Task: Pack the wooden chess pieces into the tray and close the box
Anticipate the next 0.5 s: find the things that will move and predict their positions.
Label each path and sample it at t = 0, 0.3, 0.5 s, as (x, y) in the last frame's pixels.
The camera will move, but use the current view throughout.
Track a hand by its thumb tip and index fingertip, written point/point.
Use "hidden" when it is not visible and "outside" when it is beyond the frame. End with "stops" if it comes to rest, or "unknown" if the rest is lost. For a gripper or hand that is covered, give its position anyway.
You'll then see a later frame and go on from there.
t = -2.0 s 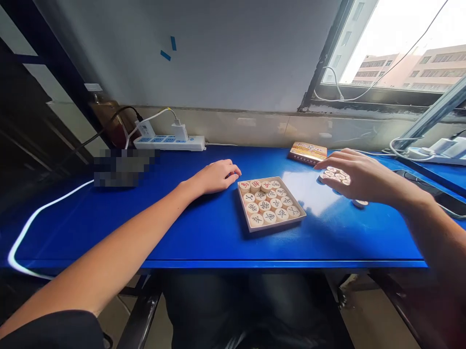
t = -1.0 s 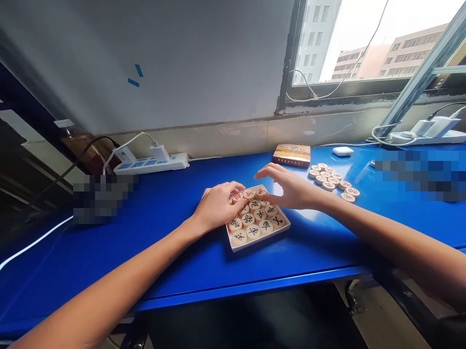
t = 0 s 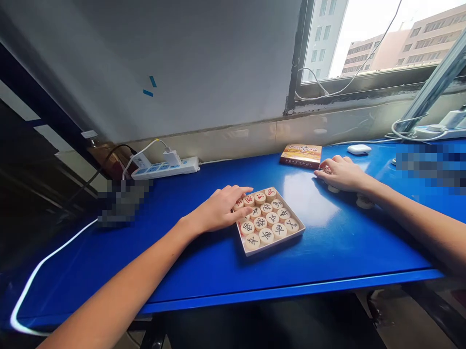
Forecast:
right hand: (313, 172)/(320, 172) (289, 191)/(287, 187) (288, 203)/(281, 191)

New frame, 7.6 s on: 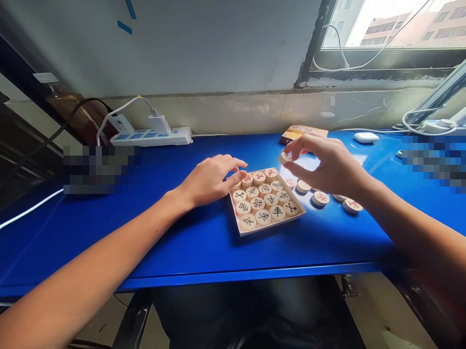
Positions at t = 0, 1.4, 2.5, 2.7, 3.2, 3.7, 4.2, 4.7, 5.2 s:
round wooden chess piece: (304, 186) (304, 186) (304, 186) (304, 186) (305, 185) (298, 177) (273, 180) stops
left hand: (245, 174)/(246, 168) (245, 187)/(252, 167) (250, 203)/(261, 197) (251, 205)/(262, 195) (268, 215)/(285, 196) (263, 197)/(271, 179) (258, 201)/(266, 189) (247, 183)/(253, 174) (262, 203)/(261, 168)
right hand: (285, 166)/(283, 163) (288, 180)/(278, 170) (292, 168)/(286, 160) (295, 161)/(287, 149) (307, 188)/(305, 189) (298, 182)/(289, 179) (282, 181)/(272, 177) (297, 177)/(288, 175) (305, 189)/(293, 175)

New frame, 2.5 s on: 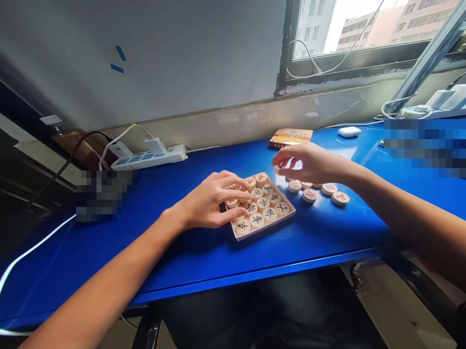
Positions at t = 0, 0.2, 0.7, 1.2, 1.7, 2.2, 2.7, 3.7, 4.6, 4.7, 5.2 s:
round wooden chess piece: (309, 195) (309, 195) (309, 195) (309, 195) (309, 195) (309, 195) (309, 195) (309, 195) (306, 191) (306, 191) (278, 187)
round wooden chess piece: (294, 185) (294, 185) (294, 186) (285, 179) (264, 184) (264, 186) (264, 186) (264, 186) (264, 186) (264, 186) hidden
left hand: (244, 209)/(254, 202) (245, 211)/(254, 200) (260, 219)/(274, 199) (255, 201)/(262, 184) (251, 206)/(258, 194) (239, 191)/(245, 181) (255, 207)/(252, 175) (244, 202)/(245, 173) (253, 199)/(245, 174) (249, 199)/(244, 173) (247, 199)/(246, 175)
right hand: (280, 171)/(274, 164) (279, 165)/(273, 154) (297, 188)/(295, 189) (286, 184)/(278, 182) (271, 184)/(262, 182) (286, 179)/(278, 178) (293, 189)/(282, 177) (303, 182)/(292, 172) (307, 191)/(295, 183) (306, 192)/(295, 182) (279, 194)/(267, 184)

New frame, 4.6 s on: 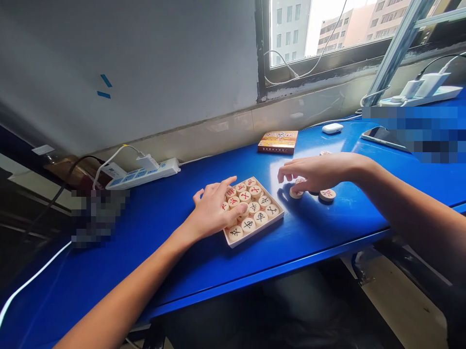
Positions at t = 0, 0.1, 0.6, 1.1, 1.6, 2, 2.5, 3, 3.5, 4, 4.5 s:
round wooden chess piece: (327, 195) (327, 195) (327, 195) (327, 195) (327, 195) (327, 195) (327, 195) (327, 195) (327, 195) (327, 195) (274, 212)
round wooden chess piece: (315, 190) (315, 190) (315, 190) (315, 190) (315, 190) (315, 190) (320, 192) (323, 194) (293, 188) hidden hidden
round wooden chess piece: (296, 192) (296, 192) (266, 192) hidden hidden hidden hidden hidden hidden hidden hidden
round wooden chess piece: hidden hidden hidden (295, 180) (263, 194) (265, 202) hidden hidden hidden hidden hidden
round wooden chess piece: hidden hidden hidden hidden hidden (315, 181) (264, 204) (265, 203) hidden hidden hidden
left hand: (246, 205)/(237, 181) (243, 206)/(236, 181) (241, 206)/(238, 183) (250, 224)/(260, 209) (245, 222)/(256, 206) (244, 221)/(256, 207) (245, 215)/(253, 198) (243, 227)/(251, 223) (233, 223)/(236, 229) (244, 227)/(247, 220) (246, 231)/(248, 223)
right hand: (297, 192)/(286, 185) (296, 193)/(286, 184) (269, 199)/(257, 190) (300, 185)/(291, 182) (271, 204)/(259, 191) (310, 188)/(302, 177) (275, 209)/(266, 206) (322, 207)/(312, 192) (290, 190)/(289, 193) (294, 189)/(293, 180) (274, 223)/(267, 218)

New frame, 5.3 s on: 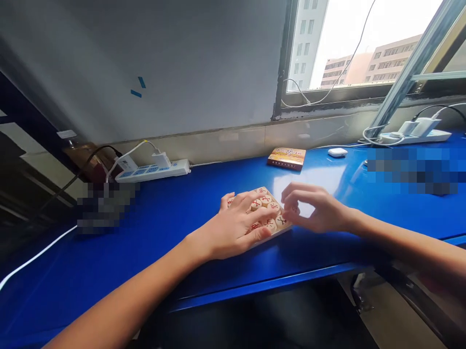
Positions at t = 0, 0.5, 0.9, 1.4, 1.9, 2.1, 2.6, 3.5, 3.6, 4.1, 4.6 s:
square chess tray: (261, 216) (264, 214) (242, 193) (245, 194) hidden hidden hidden hidden hidden hidden hidden
yellow printed box lid: (286, 158) (286, 158) (286, 159) (289, 162) (258, 202) (251, 198) (249, 196) (255, 197) (256, 193) (285, 201) (313, 207)
round wooden chess piece: (290, 209) (281, 218) hidden hidden hidden hidden hidden hidden hidden hidden hidden
left hand: (273, 231)/(282, 213) (264, 252)/(267, 197) (239, 214)/(232, 174) (233, 220)/(228, 172) (227, 200)/(222, 164) (248, 205)/(243, 176) (242, 184)/(241, 175) (246, 187)/(244, 181) (244, 184)/(241, 175) (248, 191)/(250, 177) (292, 231)/(288, 214)
right hand: (288, 208)/(291, 208) (286, 171)/(287, 165) (282, 168)/(285, 160) (287, 174)/(284, 151) (267, 235)/(244, 192) (262, 225)/(240, 187) (260, 223)/(240, 185) (245, 190)/(241, 178) (247, 188)/(244, 176) (282, 186)/(271, 180) (291, 184)/(279, 186)

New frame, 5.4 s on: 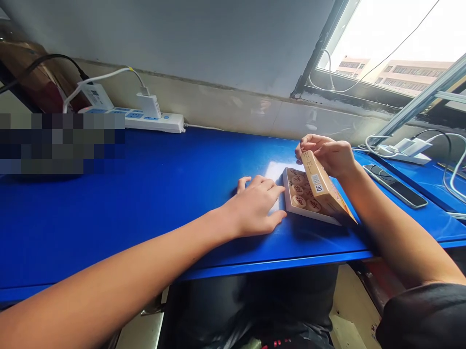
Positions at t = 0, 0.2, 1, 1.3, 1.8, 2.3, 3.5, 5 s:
yellow printed box lid: (327, 189) (330, 185) (315, 204) (308, 196) (287, 192) (268, 189) (273, 189) (276, 189)
left hand: (285, 214)/(284, 193) (285, 215)/(284, 192) (304, 216)/(307, 199) (331, 244)/(327, 210) (262, 195)/(278, 191) (267, 175)/(268, 165) (278, 200)/(269, 165) (281, 201)/(269, 165)
right hand: (317, 154)/(307, 146) (322, 151)/(312, 142) (275, 166)/(273, 174) (275, 157)/(275, 166) (274, 156)/(278, 165) (275, 166)/(277, 170) (283, 172)/(271, 171) (280, 180)/(270, 180)

